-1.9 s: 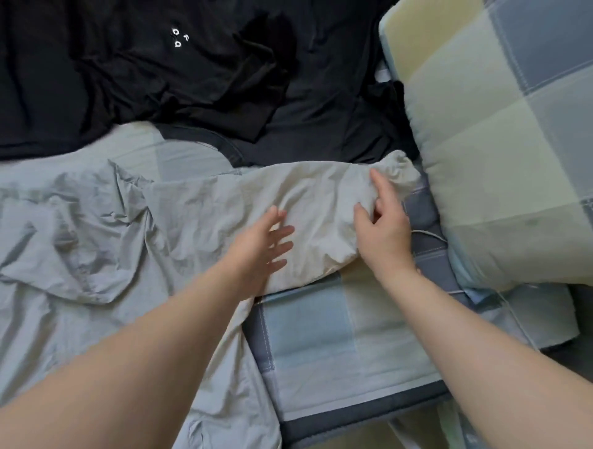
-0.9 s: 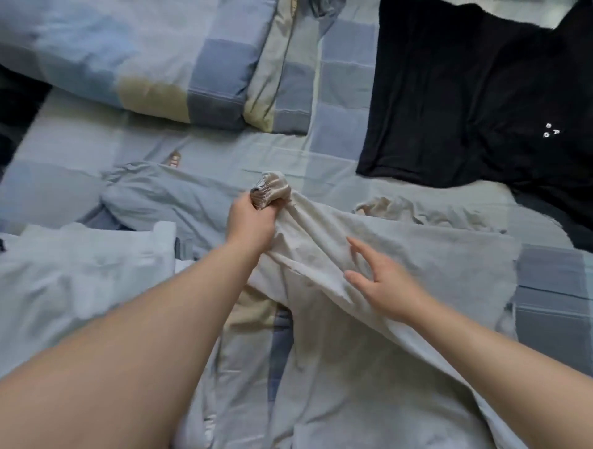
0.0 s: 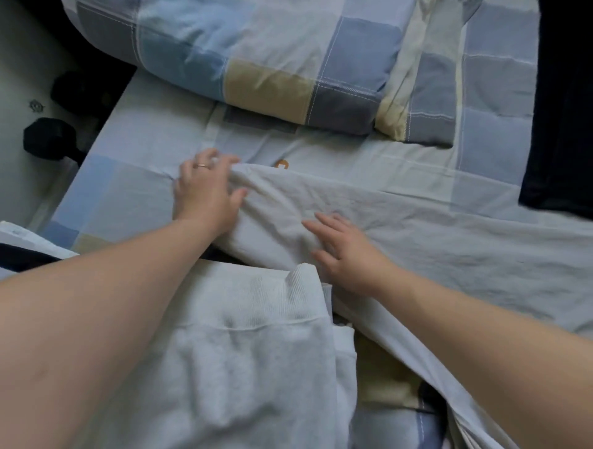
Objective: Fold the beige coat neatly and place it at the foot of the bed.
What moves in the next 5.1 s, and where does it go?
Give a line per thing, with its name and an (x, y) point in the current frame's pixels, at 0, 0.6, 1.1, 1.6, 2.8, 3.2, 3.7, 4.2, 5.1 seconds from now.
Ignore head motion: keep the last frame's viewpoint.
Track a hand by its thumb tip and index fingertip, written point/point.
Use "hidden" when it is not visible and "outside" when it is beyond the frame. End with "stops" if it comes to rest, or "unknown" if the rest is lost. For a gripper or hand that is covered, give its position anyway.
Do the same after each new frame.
beige coat: (463, 268) (477, 343) (494, 379) (521, 397) (479, 383) (492, 405) (504, 367) (504, 367) (478, 281)
left hand: (245, 188)/(235, 160) (509, 306)/(496, 267) outside outside outside outside outside outside/(496, 429) (236, 197)/(221, 193)
right hand: (312, 249)/(302, 218) (571, 380)/(573, 328) outside outside outside outside outside outside (322, 250)/(326, 220)

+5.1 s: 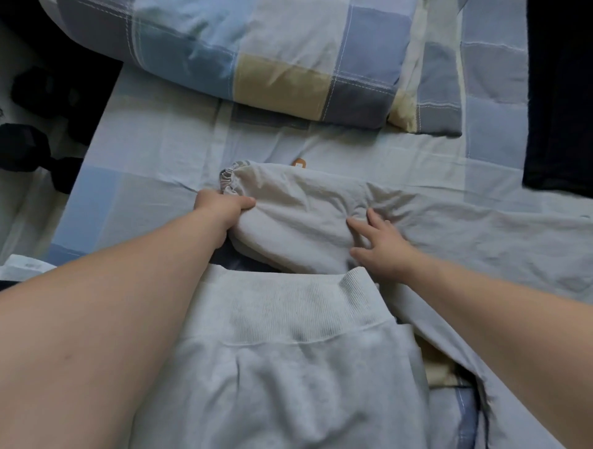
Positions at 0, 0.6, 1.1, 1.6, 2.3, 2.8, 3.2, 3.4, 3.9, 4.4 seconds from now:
beige coat: (482, 259) (528, 362) (539, 373) (487, 363) (448, 343) (452, 337) (459, 331) (468, 331) (469, 340) (490, 428)
left hand: (258, 201)/(237, 198) (587, 166)/outside outside outside (526, 370)/(510, 330) (542, 423)/(511, 372) outside outside outside outside
right hand: (351, 248)/(349, 216) outside/(590, 180) outside outside (556, 370)/(556, 327) outside/(579, 383) outside outside outside outside

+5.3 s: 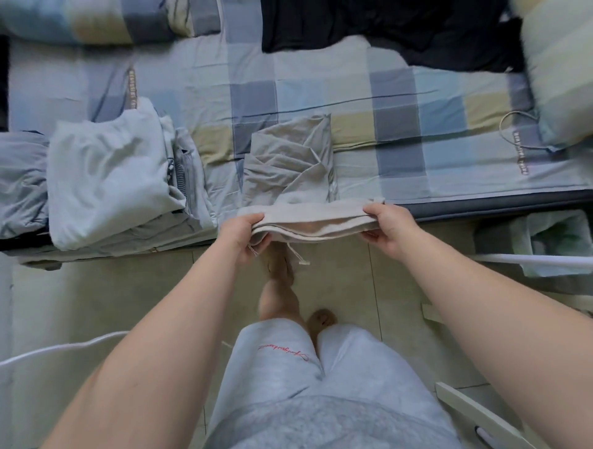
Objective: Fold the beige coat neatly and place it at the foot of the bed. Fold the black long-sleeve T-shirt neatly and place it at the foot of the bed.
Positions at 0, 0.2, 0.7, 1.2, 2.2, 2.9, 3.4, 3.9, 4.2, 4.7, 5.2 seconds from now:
beige coat: (296, 190) (292, 159) (290, 151) (294, 163) (239, 100) (69, 148) (86, 159) stops
left hand: (264, 216)/(264, 217) (252, 167)/(252, 166) (263, 111)/(248, 111) (273, 158)/(242, 161) (179, 98)/(178, 97) (20, 155)/(2, 153) (92, 167)/(77, 149) (90, 156)/(83, 147) (106, 97)/(105, 88) (291, 6)/outside outside
right hand: (362, 209)/(364, 205) (348, 155)/(351, 155) (323, 123)/(325, 124) (314, 149)/(335, 152) (277, 79)/(278, 85) (101, 152)/(121, 151) (99, 160)/(104, 137) (99, 150)/(100, 135) (115, 77)/(119, 51) outside outside

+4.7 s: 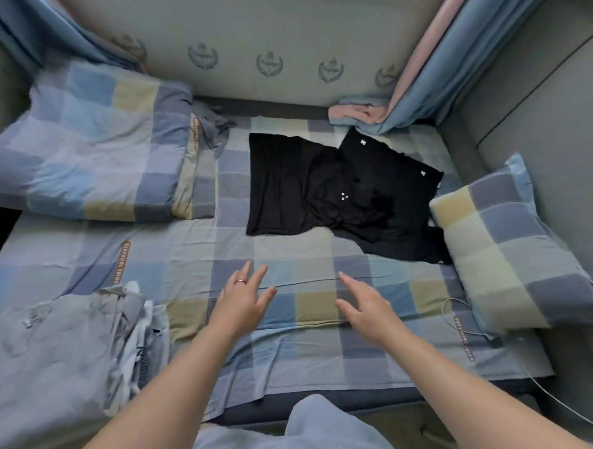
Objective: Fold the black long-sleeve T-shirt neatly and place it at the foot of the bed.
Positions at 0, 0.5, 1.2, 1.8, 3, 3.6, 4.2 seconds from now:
black long-sleeve T-shirt with small white letters: (310, 185) (310, 185) (310, 185) (312, 192) (426, 253) (394, 163) (304, 150)
left hand: (272, 285)/(263, 263) (379, 257)/(367, 240) (298, 234)/(295, 216) (291, 222)/(289, 225) (538, 82)/(520, 100) outside outside
right hand: (337, 296)/(338, 270) (443, 291)/(441, 271) (335, 238)/(336, 226) (320, 237)/(321, 237) outside outside outside

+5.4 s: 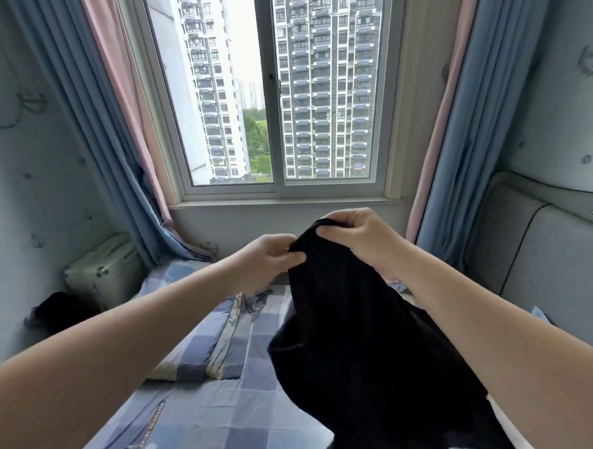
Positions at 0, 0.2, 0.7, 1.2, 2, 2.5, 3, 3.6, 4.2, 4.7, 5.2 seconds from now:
black long-sleeve T-shirt with small white letters: (371, 352) (362, 346) (284, 352) (273, 396) (238, 437) (254, 416) (221, 404) (278, 431) (245, 389) (272, 448) (263, 403)
left hand: (299, 257)/(304, 259) (296, 233)/(291, 247) (251, 261)/(244, 254) (262, 295)/(261, 307) (275, 395)/(275, 380) (236, 346)/(232, 358) (228, 297)/(235, 306) (272, 375)/(273, 374) (203, 282)/(208, 290) (250, 352)/(244, 366) (246, 342)/(244, 342)
right hand: (319, 231)/(313, 233) (336, 264)/(337, 263) (331, 292)/(321, 290) (286, 344)/(287, 343) (286, 319)/(278, 318) (340, 320)/(340, 314) (260, 403)/(252, 402) (275, 321)/(266, 337) (317, 421)/(316, 426) (287, 393)/(286, 380) (311, 357)/(300, 353)

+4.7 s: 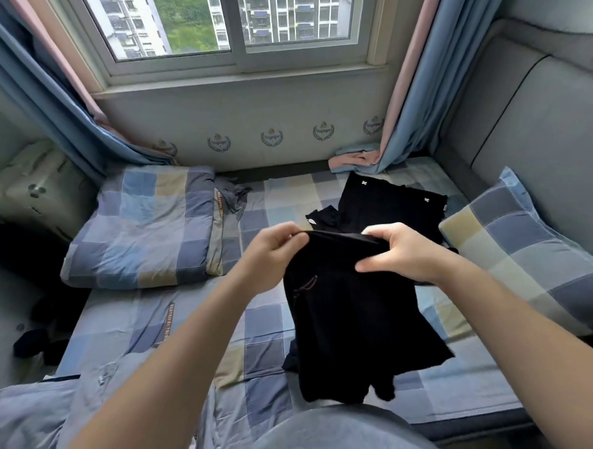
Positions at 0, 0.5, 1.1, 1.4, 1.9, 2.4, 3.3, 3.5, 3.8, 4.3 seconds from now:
black long-sleeve T-shirt with small white letters: (357, 315) (332, 281) (356, 310) (323, 312) (337, 293) (356, 300) (335, 292) (348, 298) (367, 316) (321, 312)
left hand: (304, 237)/(305, 251) (296, 228)/(291, 229) (318, 226)/(333, 231) (302, 212)/(318, 217) (295, 237)/(282, 233) (325, 212)/(342, 207) (244, 243)/(248, 236) (289, 265)/(281, 250) (338, 280)/(337, 298) (317, 219)/(316, 231)
right hand: (358, 267)/(353, 256) (377, 230)/(364, 228) (385, 210)/(390, 195) (330, 302)/(328, 282) (366, 220)/(363, 230) (365, 261)/(369, 258) (362, 230)/(371, 247) (365, 224)/(371, 238) (370, 215)/(376, 226) (323, 263)/(321, 245)

